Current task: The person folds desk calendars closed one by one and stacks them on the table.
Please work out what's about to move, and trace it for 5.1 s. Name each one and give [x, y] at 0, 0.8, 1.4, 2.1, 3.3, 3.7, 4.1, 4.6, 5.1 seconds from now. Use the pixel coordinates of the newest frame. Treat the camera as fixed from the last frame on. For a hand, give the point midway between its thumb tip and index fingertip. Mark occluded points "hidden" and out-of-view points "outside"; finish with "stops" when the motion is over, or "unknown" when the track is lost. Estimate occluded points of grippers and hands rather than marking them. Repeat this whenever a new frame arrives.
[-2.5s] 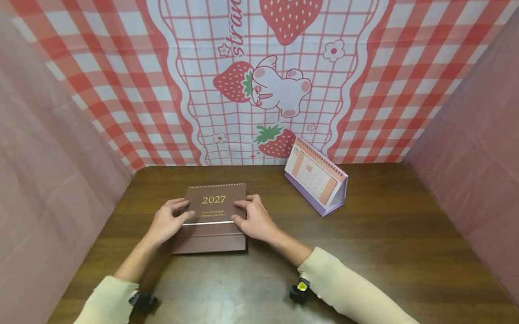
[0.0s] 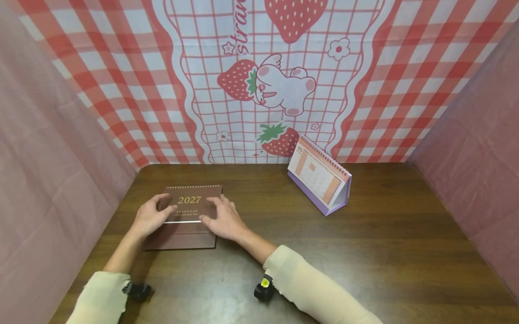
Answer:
left hand: [179, 198] [202, 179] [231, 176] [259, 177] [297, 164] [305, 158] [311, 156] [317, 156] [320, 153]
right hand: [210, 207] [227, 190] [253, 191] [283, 191] [328, 190] [343, 184] [350, 186] [355, 191] [355, 190]

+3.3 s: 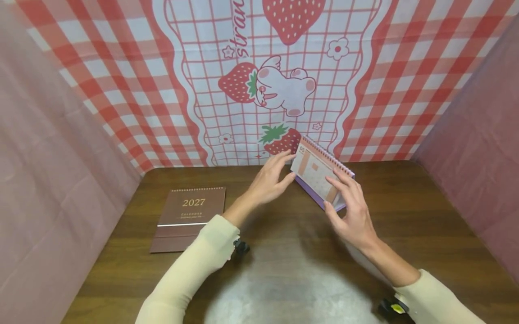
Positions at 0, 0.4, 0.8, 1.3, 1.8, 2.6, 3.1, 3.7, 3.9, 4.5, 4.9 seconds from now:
left hand: [299, 164] [307, 158] [313, 156] [319, 156] [322, 153] [327, 155] [328, 155] [329, 156] stops
right hand: [330, 190] [345, 183] [352, 185] [358, 190] [359, 189] [356, 190] [356, 189] [359, 184] [361, 182] [359, 181] [357, 184]

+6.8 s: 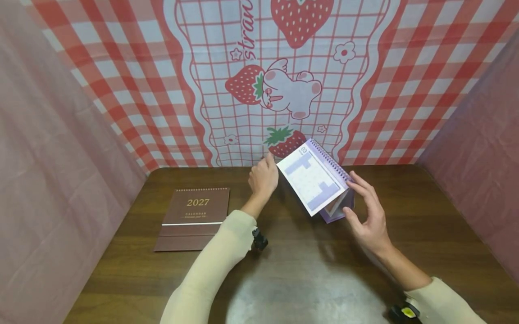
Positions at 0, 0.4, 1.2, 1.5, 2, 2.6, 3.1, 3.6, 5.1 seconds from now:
left hand: [275, 161] [290, 161] [328, 160] [331, 160] stops
right hand: [349, 196] [352, 195] [364, 194] [361, 195] [362, 195] [363, 195] [364, 194] [365, 193] [367, 185]

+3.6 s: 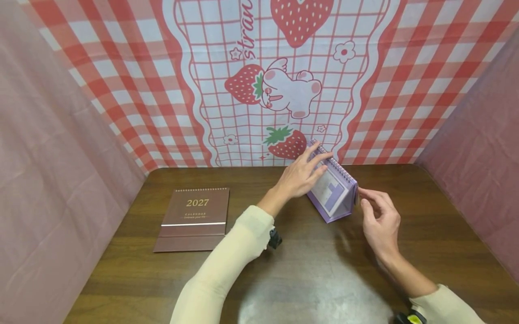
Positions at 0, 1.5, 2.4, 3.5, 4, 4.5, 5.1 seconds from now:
left hand: [333, 161] [333, 162] [300, 134] [278, 152] [292, 161] [305, 158] [331, 161]
right hand: [365, 193] [367, 184] [350, 190] [343, 199] [346, 198] [363, 193] [364, 196]

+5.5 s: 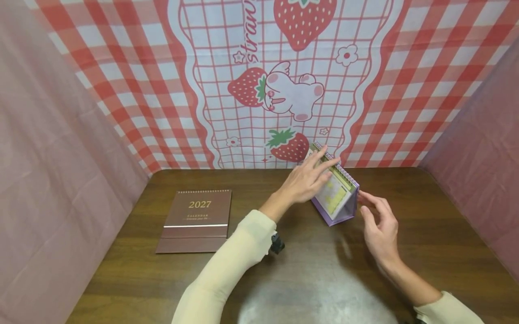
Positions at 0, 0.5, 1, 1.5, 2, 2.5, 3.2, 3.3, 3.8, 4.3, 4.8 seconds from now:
left hand: [339, 165] [340, 166] [340, 166] [340, 167] [339, 166] [339, 167] [338, 166] [336, 164] [305, 139] [282, 137] [287, 151]
right hand: [364, 198] [365, 198] [366, 198] [366, 198] [368, 192] [370, 188] [358, 190] [356, 190] [352, 193] [350, 196] [349, 201]

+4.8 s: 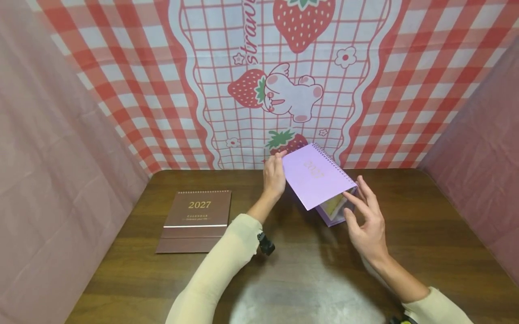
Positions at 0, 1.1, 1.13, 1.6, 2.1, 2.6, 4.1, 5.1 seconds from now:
left hand: [287, 152] [304, 154] [303, 153] [307, 152] [309, 153] [306, 155] [294, 159] [298, 159]
right hand: [348, 202] [356, 194] [357, 194] [356, 192] [353, 193] [353, 191] [361, 182] [357, 184]

